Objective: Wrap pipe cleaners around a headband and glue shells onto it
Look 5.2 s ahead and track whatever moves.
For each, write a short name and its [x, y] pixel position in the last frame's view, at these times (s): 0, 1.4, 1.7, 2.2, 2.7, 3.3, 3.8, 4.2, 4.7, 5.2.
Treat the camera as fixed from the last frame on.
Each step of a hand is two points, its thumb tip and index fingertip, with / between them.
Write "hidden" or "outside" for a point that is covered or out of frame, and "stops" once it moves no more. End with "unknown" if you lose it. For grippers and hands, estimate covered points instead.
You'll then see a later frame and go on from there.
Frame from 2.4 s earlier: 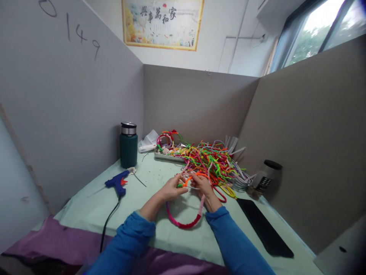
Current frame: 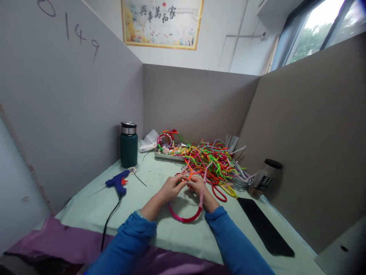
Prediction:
multicolored wrapped headband: [182, 220] [180, 221] [182, 221] [183, 213] [181, 210] [180, 216] [182, 223] [182, 218] [182, 211] [181, 213]
left hand: [187, 182]/[189, 181] [186, 184]/[185, 189] [187, 185]/[185, 188] [182, 176]/[183, 179] [180, 179]/[182, 183] [184, 185]/[183, 190] [186, 187]/[186, 186] [184, 180]/[187, 180] [180, 178]/[183, 181] [181, 182]/[183, 186]
right hand: [185, 180]/[189, 185] [191, 174]/[194, 180] [186, 179]/[189, 183] [186, 180]/[188, 182] [188, 178]/[192, 185] [188, 178]/[190, 183] [188, 178]/[188, 180] [187, 181]/[188, 184] [188, 178]/[195, 184] [188, 178]/[190, 182]

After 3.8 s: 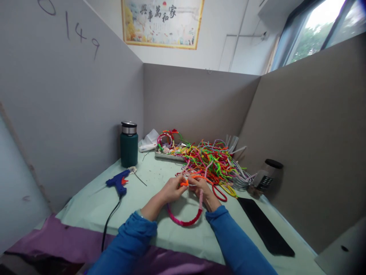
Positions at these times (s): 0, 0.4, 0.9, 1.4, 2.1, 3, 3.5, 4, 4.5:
multicolored wrapped headband: [182, 223] [182, 217] [182, 211] [181, 213] [177, 222] [181, 212] [182, 211] [181, 213] [180, 222]
left hand: [187, 187]/[186, 186] [185, 179]/[187, 180] [181, 178]/[184, 180] [181, 182]/[184, 186] [186, 188]/[183, 192] [184, 176]/[186, 179] [181, 178]/[183, 181] [184, 185]/[184, 188] [187, 183]/[185, 189]
right hand: [189, 178]/[189, 180] [187, 180]/[189, 183] [189, 178]/[195, 184] [188, 177]/[190, 181] [186, 179]/[190, 184] [189, 177]/[191, 180] [187, 179]/[188, 185] [188, 178]/[189, 183] [189, 176]/[193, 181]

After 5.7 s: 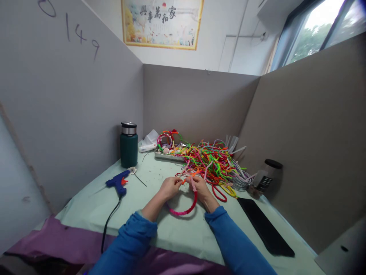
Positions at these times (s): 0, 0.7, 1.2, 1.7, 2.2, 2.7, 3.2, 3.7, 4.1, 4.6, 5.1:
multicolored wrapped headband: [180, 214] [181, 220] [181, 211] [178, 214] [178, 217] [178, 214] [178, 211] [177, 227] [175, 224] [175, 224] [178, 221]
left hand: [183, 182]/[184, 186] [187, 180]/[186, 185] [182, 176]/[183, 178] [182, 182]/[185, 181] [186, 184]/[185, 188] [184, 175]/[185, 180] [182, 177]/[183, 179] [187, 189]/[186, 194] [188, 188]/[185, 192] [183, 190]/[182, 195] [186, 184]/[186, 180]

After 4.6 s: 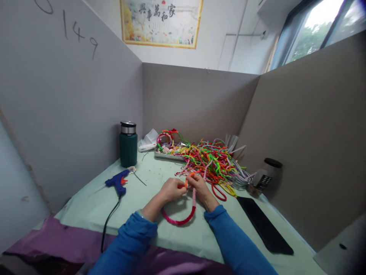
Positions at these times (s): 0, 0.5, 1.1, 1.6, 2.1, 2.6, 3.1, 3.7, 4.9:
multicolored wrapped headband: [175, 223] [178, 220] [174, 216] [179, 225] [185, 217] [184, 215] [179, 215] [178, 221] [179, 216]
left hand: [183, 189]/[182, 194] [186, 183]/[186, 179] [182, 180]/[183, 184] [190, 187]/[186, 194] [189, 179]/[187, 178] [187, 178]/[185, 179] [185, 178]/[182, 183] [188, 186]/[186, 188] [185, 177]/[183, 180]

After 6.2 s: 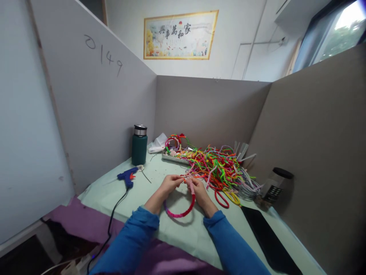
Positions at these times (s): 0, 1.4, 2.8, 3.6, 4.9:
multicolored wrapped headband: [176, 216] [175, 220] [177, 211] [175, 204] [179, 169]
orange pipe cleaner: [185, 180] [185, 182] [184, 181] [188, 178] [192, 197]
left hand: [186, 178]/[185, 181] [187, 183]/[186, 187] [181, 178]/[180, 183] [179, 174]/[179, 181] [179, 171]/[181, 175]

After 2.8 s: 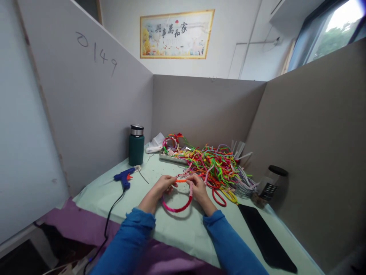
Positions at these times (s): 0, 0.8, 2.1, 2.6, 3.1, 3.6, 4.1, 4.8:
multicolored wrapped headband: [174, 211] [173, 204] [176, 169] [177, 167] [187, 158] [181, 156] stops
orange pipe cleaner: [181, 181] [185, 177] [189, 196] [190, 192] [192, 186] [189, 181] stops
left hand: [179, 177]/[177, 183] [177, 174]/[177, 181] [177, 171]/[179, 175] [175, 169]/[178, 172] [180, 174]/[176, 173] [187, 183]/[184, 186] stops
right hand: [187, 181]/[187, 182] [187, 180]/[184, 181] [194, 172]/[190, 180] [195, 172]/[192, 180] [205, 170]/[202, 177] [196, 170]/[193, 175] [194, 173]/[190, 179] [193, 173]/[191, 179]

